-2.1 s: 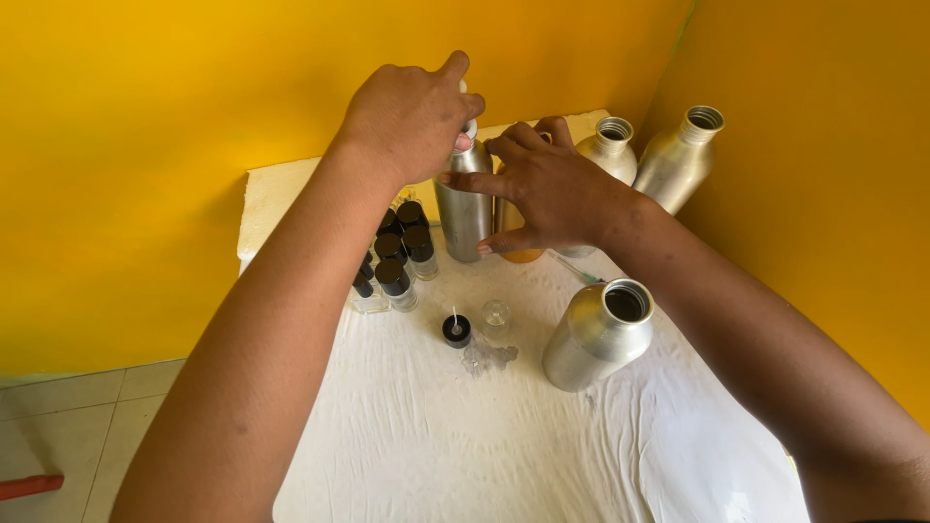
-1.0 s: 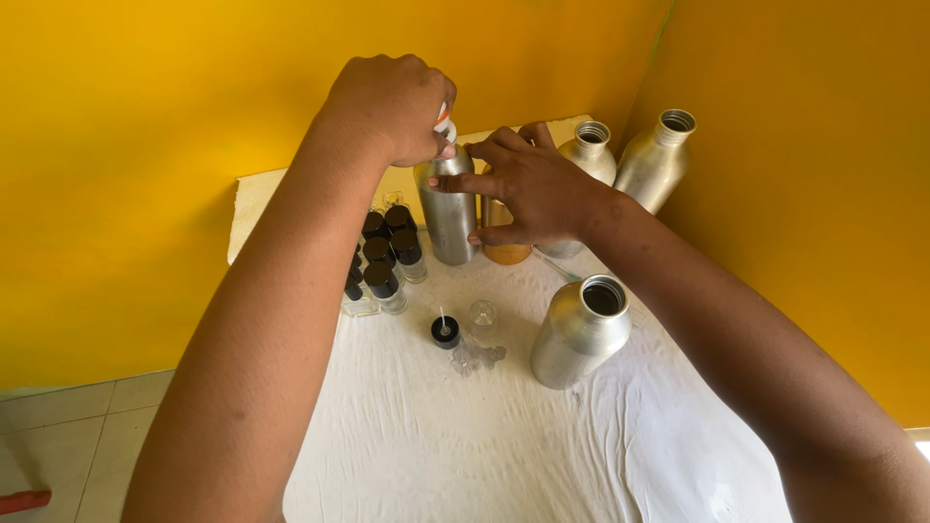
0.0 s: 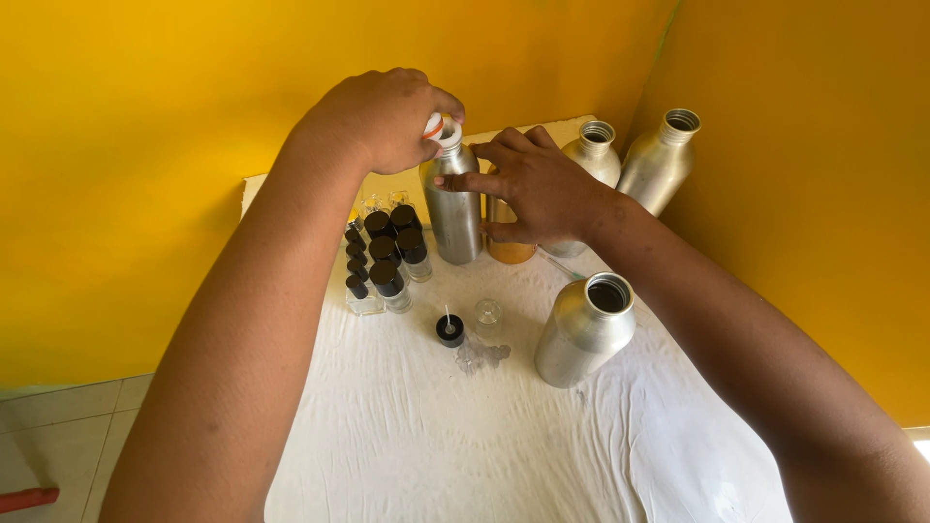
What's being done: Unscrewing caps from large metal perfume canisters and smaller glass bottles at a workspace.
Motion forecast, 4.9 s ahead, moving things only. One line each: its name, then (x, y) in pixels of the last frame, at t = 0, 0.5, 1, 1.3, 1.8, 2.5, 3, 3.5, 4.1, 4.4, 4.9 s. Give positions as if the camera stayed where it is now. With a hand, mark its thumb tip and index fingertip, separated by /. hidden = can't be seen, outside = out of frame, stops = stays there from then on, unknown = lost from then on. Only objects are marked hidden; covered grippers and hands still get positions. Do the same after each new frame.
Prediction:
bunch of white plastic caps: (436, 126) (450, 118) (445, 125) (444, 122) (445, 121) (439, 98) (390, 301) (438, 379) (437, 381) (443, 383) (451, 387)
left hand: (424, 150)/(449, 120) (446, 137)/(426, 108) (438, 160)/(446, 118) (426, 153)/(437, 111) (428, 147)/(446, 112) (448, 104)/(404, 97) (414, 307)/(398, 295) (461, 385)/(439, 347) (451, 404)/(434, 363) (438, 380)/(433, 342) (474, 424)/(464, 384)
right hand: (489, 228)/(442, 182) (489, 227)/(443, 183) (493, 227)/(441, 184) (491, 224)/(441, 184) (493, 220)/(440, 182) (492, 219)/(441, 181) (511, 202)/(471, 175) (503, 462)/(493, 449) (482, 402)/(480, 388) (485, 403)/(471, 362) (476, 431)/(471, 409)

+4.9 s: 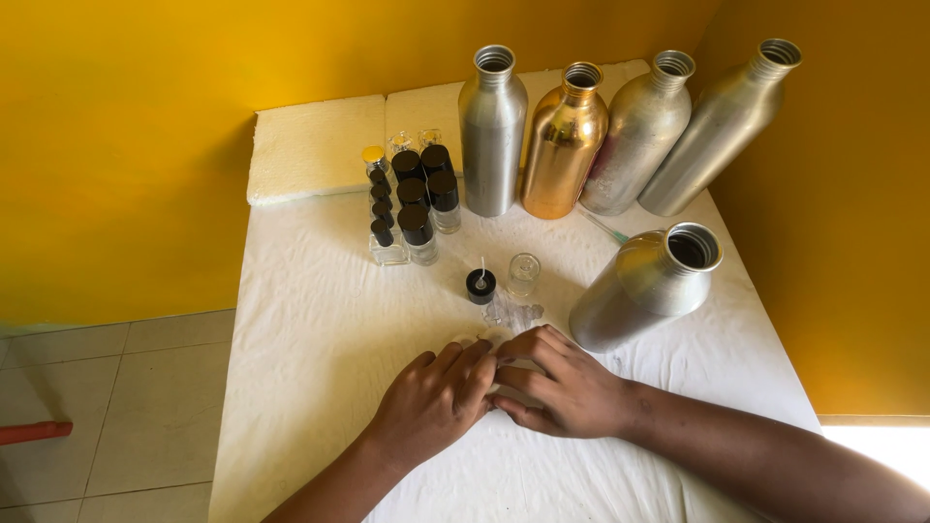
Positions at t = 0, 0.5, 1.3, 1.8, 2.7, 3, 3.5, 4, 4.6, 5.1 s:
left hand: (494, 393)/(487, 351) (473, 374)/(455, 337) (433, 330)/(433, 322) (473, 391)/(433, 363) (432, 328)/(418, 323) (449, 353)/(438, 339) (473, 368)/(489, 344) (476, 390)/(481, 344) (464, 358)/(472, 336) (499, 309)/(448, 360)
right hand: (499, 401)/(495, 377) (502, 390)/(487, 372) (509, 395)/(488, 380) (513, 399)/(489, 380) (514, 397)/(488, 376) (515, 397)/(489, 378) (525, 408)/(510, 406) (516, 435)/(505, 430) (516, 448)/(506, 443) (522, 444)/(509, 441)

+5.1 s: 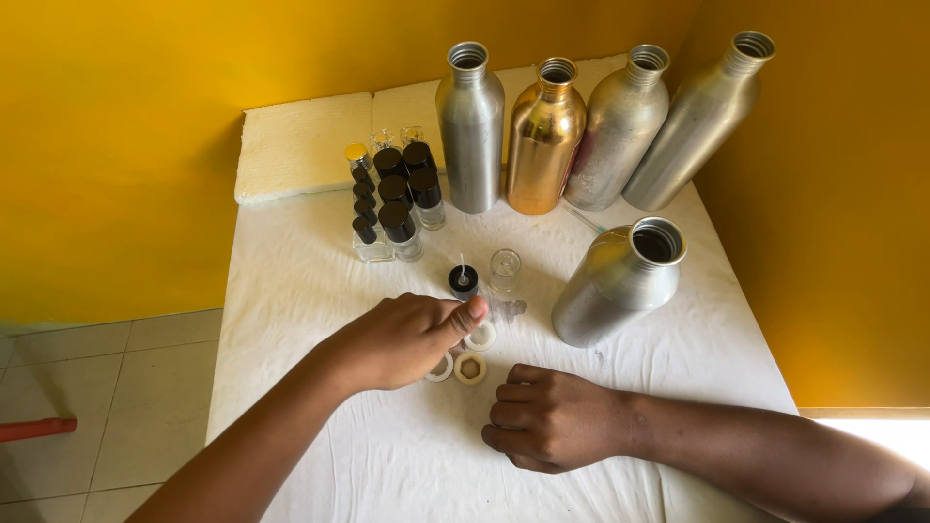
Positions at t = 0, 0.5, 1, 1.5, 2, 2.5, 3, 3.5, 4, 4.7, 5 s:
bunch of white plastic caps: (461, 354) (466, 364) (467, 364) (472, 361) (473, 348) (473, 348) (448, 336) (447, 337) (449, 334) (454, 338) (452, 346)
left hand: (476, 304)/(430, 355) (490, 322)/(462, 354) (493, 327)/(470, 343) (496, 349)/(493, 328) (484, 349)/(467, 328) (474, 350)/(480, 318) (498, 389)/(464, 330) (444, 383)/(472, 332) (449, 368)/(468, 329) (459, 370)/(466, 331) (437, 384)/(464, 335)

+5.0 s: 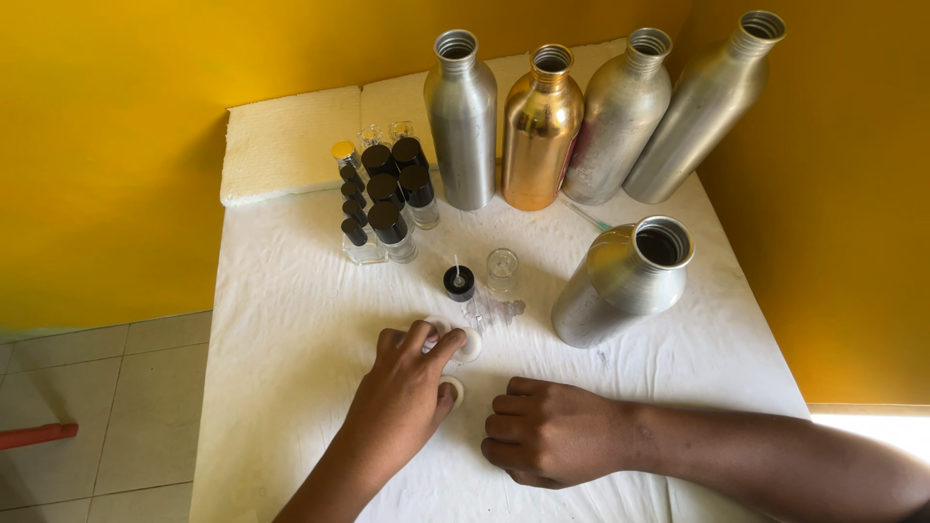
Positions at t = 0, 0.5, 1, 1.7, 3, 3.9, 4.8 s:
bunch of white plastic caps: (450, 350) (450, 358) (388, 295) (450, 342) (393, 380) (363, 326) (400, 353)
left hand: (436, 390)/(462, 339) (437, 387)/(457, 355) (368, 315)/(367, 271) (426, 371)/(453, 340) (386, 419)/(399, 371) (359, 349)/(369, 313) (386, 399)/(427, 357)

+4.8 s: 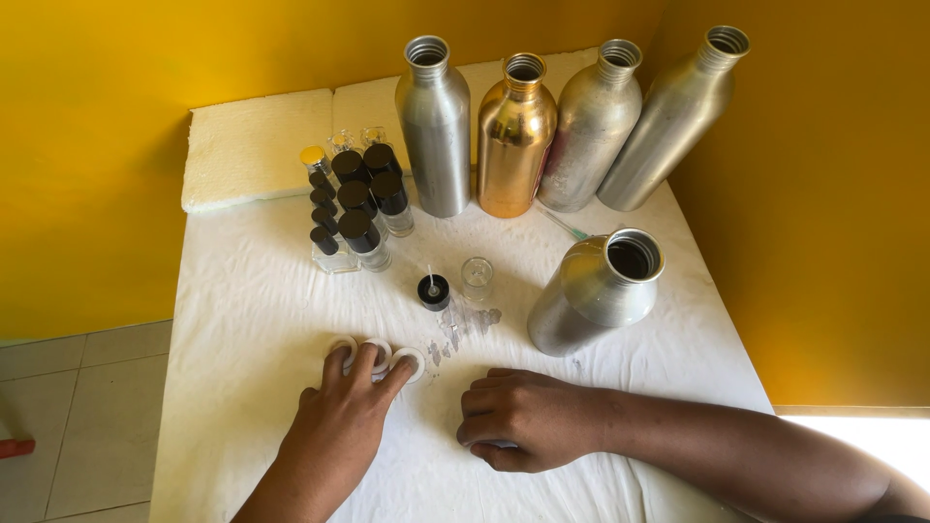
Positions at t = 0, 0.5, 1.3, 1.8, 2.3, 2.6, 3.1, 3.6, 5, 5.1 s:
bunch of white plastic caps: (376, 360) (385, 373) (380, 361) (323, 333) (220, 197) (261, 144) (280, 133) (261, 134) stops
left hand: (362, 408)/(404, 364) (357, 406)/(400, 365) (349, 398)/(393, 360) (307, 356)/(336, 318) (212, 226)/(222, 192) (249, 169)/(260, 147) (243, 153)/(278, 137) (225, 161)/(210, 140) (422, 335)/(402, 298) (457, 323)/(423, 287)
right hand: (479, 452)/(476, 447) (482, 452)/(477, 448) (482, 451)/(477, 447) (483, 449)/(478, 446) (480, 447)/(476, 443) (478, 443)/(474, 441) (477, 439)/(476, 438) (478, 438)/(476, 438) (477, 434)/(468, 430) (478, 434)/(469, 431)

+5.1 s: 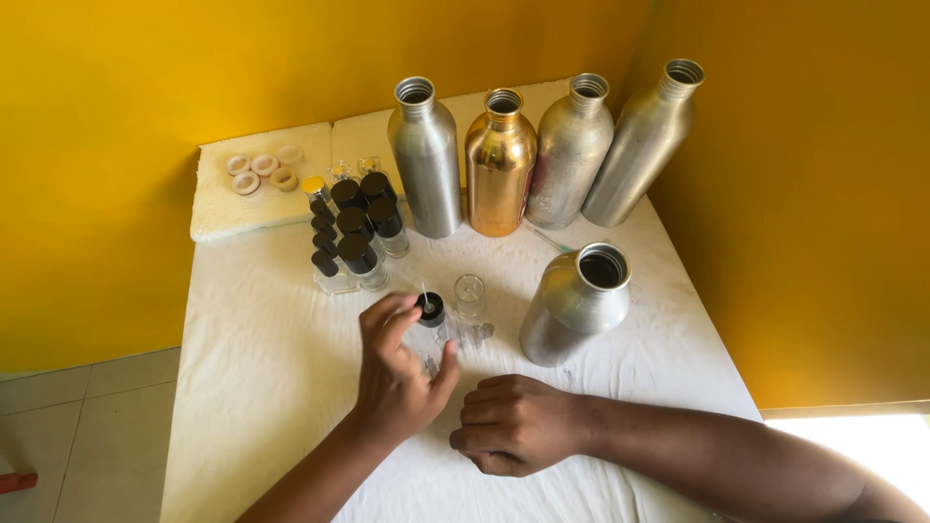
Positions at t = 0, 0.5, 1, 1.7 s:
black spray cap with dip tube: (429, 308) (409, 317) (398, 331) (398, 331)
left hand: (448, 341)/(415, 307) (421, 333)/(409, 273) (431, 320)/(386, 278) (498, 328)/(452, 265)
right hand: (470, 447)/(461, 445) (515, 467)/(521, 493) (703, 343)/(702, 244) (558, 333)/(611, 238)

